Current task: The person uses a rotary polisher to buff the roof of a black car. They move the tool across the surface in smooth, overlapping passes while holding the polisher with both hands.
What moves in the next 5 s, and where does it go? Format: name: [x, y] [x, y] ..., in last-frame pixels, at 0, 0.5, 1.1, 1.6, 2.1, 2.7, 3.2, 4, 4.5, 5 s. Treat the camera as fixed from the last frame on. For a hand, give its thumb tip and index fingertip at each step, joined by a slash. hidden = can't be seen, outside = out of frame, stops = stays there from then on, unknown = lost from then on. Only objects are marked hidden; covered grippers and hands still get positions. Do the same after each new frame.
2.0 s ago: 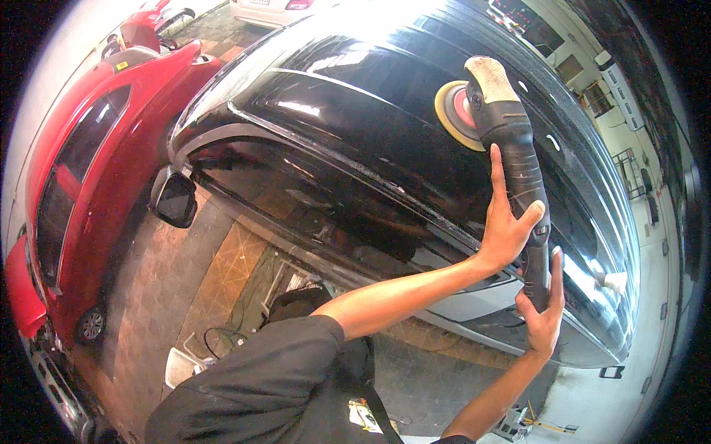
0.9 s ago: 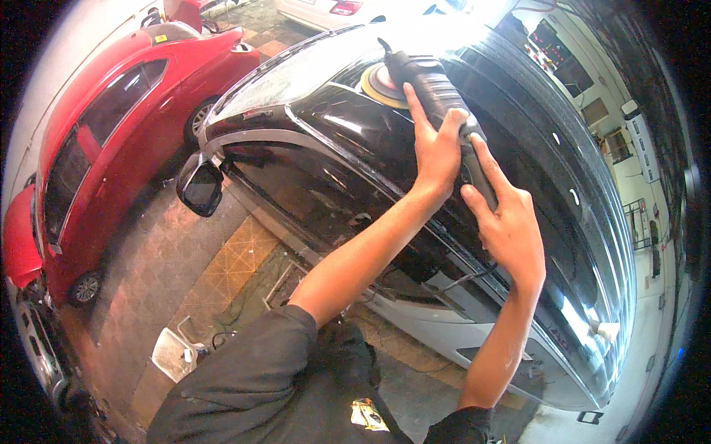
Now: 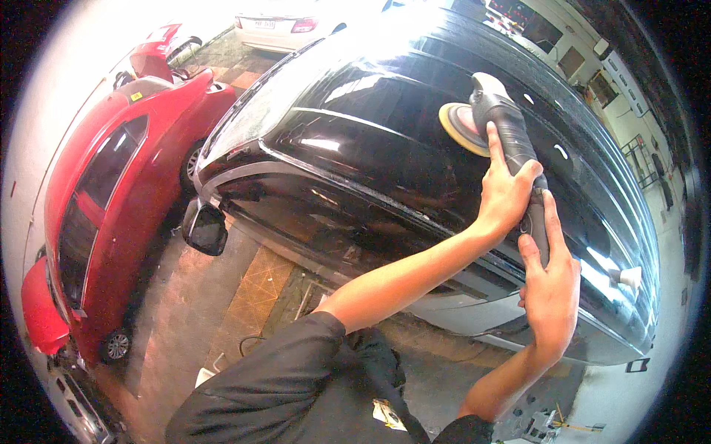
black corded rotary polisher with yellow pad: [513, 142] [423, 105] [438, 97] [454, 113] [469, 128] [484, 151] [536, 206] [498, 158] [483, 149] [475, 143]
left hand: [535, 168]/[482, 128] [417, 88]/[404, 72] [425, 78]/[419, 81] [432, 83]/[428, 93] [455, 92]/[444, 105] [463, 104]/[463, 116] [532, 160]/[528, 164] [494, 126]/[495, 132] [474, 108]/[483, 116] [469, 113]/[473, 114]
right hand: [524, 239]/[546, 196] [426, 175]/[438, 126] [435, 148]/[427, 120] [470, 169]/[463, 141] [458, 197]/[461, 162] [507, 215]/[504, 183] [528, 268]/[535, 241] [477, 216]/[487, 192] [464, 210]/[469, 186] [455, 213]/[463, 185]

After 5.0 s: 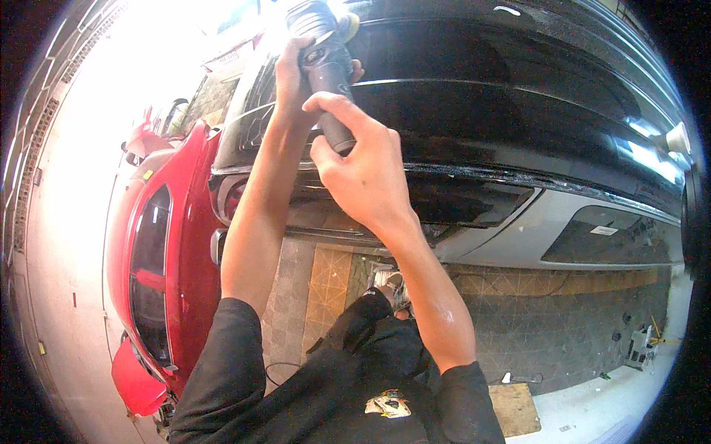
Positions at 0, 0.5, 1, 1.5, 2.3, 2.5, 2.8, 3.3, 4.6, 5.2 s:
black corded rotary polisher with yellow pad: [325, 58] [341, 53] [429, 49] [314, 68] [319, 56] [306, 59] [383, 52] [504, 61] [551, 76] [455, 57]
left hand: [310, 36]/[336, 31] [324, 29]/[344, 30] [431, 16]/outside [309, 45]/[314, 41] [307, 34]/[335, 32] [295, 41]/[318, 41] [376, 27]/[384, 28] [510, 38]/[471, 8] [557, 59]/[514, 23] [463, 36]/[431, 21]
right hand: [326, 141]/[317, 108] [356, 141]/[340, 108] [421, 146]/[417, 118] [312, 170]/[304, 140] [317, 131]/[312, 107] [312, 128]/[307, 107] [387, 145]/[383, 114] [493, 165]/[499, 131] [544, 172]/[553, 141] [455, 165]/[462, 132]

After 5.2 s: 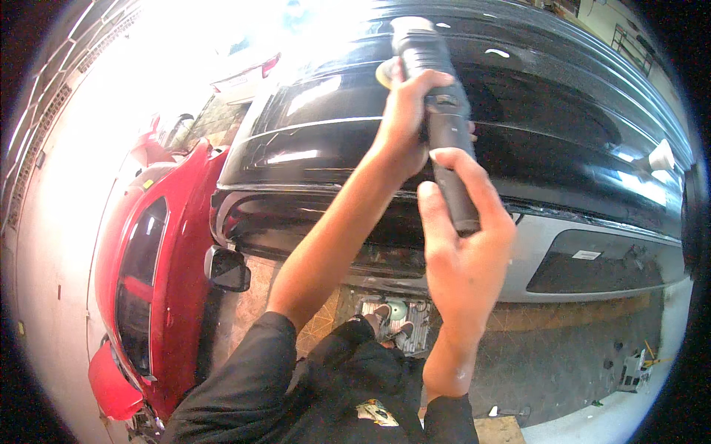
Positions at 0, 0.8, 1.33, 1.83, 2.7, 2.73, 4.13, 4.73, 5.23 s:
black corded rotary polisher with yellow pad: [440, 98] [356, 90] [362, 85] [297, 100] [496, 105] [484, 103] [378, 91] [386, 89] [498, 102]
left hand: [449, 80]/[425, 65] [355, 73]/[347, 66] [364, 68]/[354, 62] [298, 83]/[288, 78] [503, 80]/[491, 69] [494, 79]/[481, 68] [375, 70]/[373, 59] [383, 73]/[372, 53] [504, 94]/[459, 64]
right hand: [433, 187]/[440, 160] [358, 160]/[360, 134] [354, 157]/[357, 131] [308, 150]/[310, 128] [496, 334]/[497, 338] [505, 338]/[506, 344] [591, 372]/[607, 352] unknown

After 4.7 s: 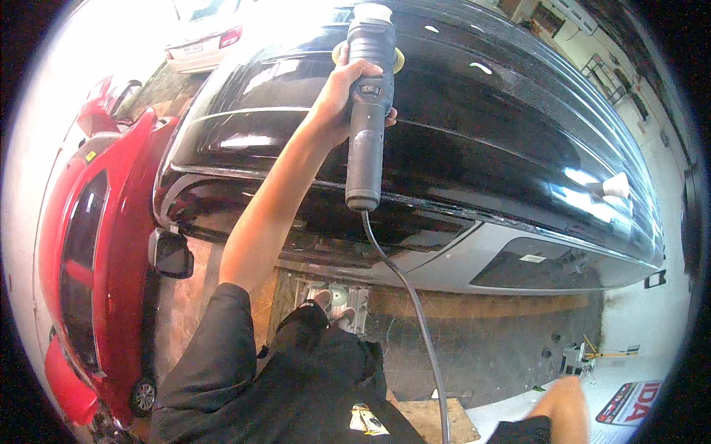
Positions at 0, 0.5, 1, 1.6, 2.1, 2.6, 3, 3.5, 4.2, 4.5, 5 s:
black corded rotary polisher with yellow pad: [371, 89] [477, 120] [535, 91] [381, 52] [505, 80] [513, 73] [399, 22] outside [508, 36] [439, 14] [331, 2]
left hand: [376, 74]/[362, 48] [484, 115]/[441, 75] [552, 112]/[510, 75] [392, 44]/[346, 39] [428, 179]/[433, 163] [521, 110]/[493, 96] [461, 31]/[388, 43] outside/[362, 12] [556, 48]/[493, 42] [502, 22]/[431, 22] outside/[323, 16]
right hand: [648, 352]/[661, 287] [490, 172]/[489, 172] [542, 132]/[539, 142] [399, 88]/[424, 74] [521, 118]/[532, 124] [548, 115]/[553, 126] [454, 37]/[456, 55] outside/[426, 9] [552, 48]/[555, 58] [497, 25]/[501, 37] [388, 3]/[392, 13]

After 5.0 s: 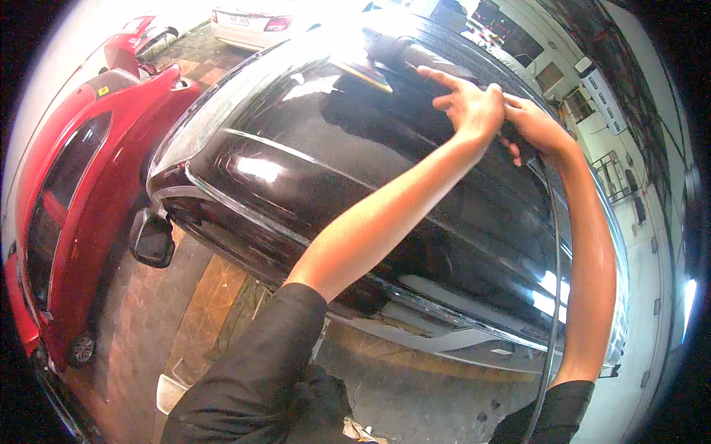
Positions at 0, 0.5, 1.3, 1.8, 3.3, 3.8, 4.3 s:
black corded rotary polisher with yellow pad: [435, 67] [488, 82] [516, 110] [460, 78] [517, 113] [464, 83] [509, 112]
left hand: [498, 91]/[417, 76] [544, 110]/[474, 88] [563, 144]/[498, 112] [513, 101]/[439, 85] [564, 141]/[499, 120] [523, 112]/[450, 95] [556, 141]/[489, 121]
right hand: [494, 103]/[488, 109] [540, 116]/[537, 128] [563, 152]/[557, 155] [512, 111]/[510, 114] [562, 154]/[564, 154] [515, 124]/[524, 126] [554, 158]/[560, 152]

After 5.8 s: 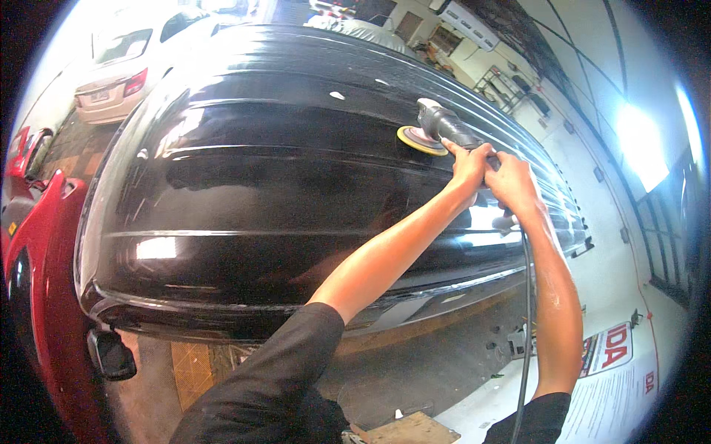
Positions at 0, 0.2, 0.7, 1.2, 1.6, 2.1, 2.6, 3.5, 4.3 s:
black corded rotary polisher with yellow pad: [455, 132] [467, 140] [364, 138] [294, 163] [375, 192] [358, 173] [245, 152] [225, 164] [234, 169]
left hand: [492, 148]/[444, 144] [496, 161]/[450, 150] [396, 145]/[330, 132] [298, 152]/[275, 135] [382, 192]/[344, 159] [370, 172]/[330, 143] [248, 141]/[222, 126] [225, 146]/[209, 126] [236, 147]/[228, 133]
right hand: [490, 170]/[495, 164] [493, 180]/[498, 172] [394, 204]/[415, 185] [536, 205]/[550, 197] [529, 222]/[538, 221] [534, 208]/[542, 204] [527, 210]/[535, 208] [420, 110]/[414, 93] [376, 122]/[348, 113]

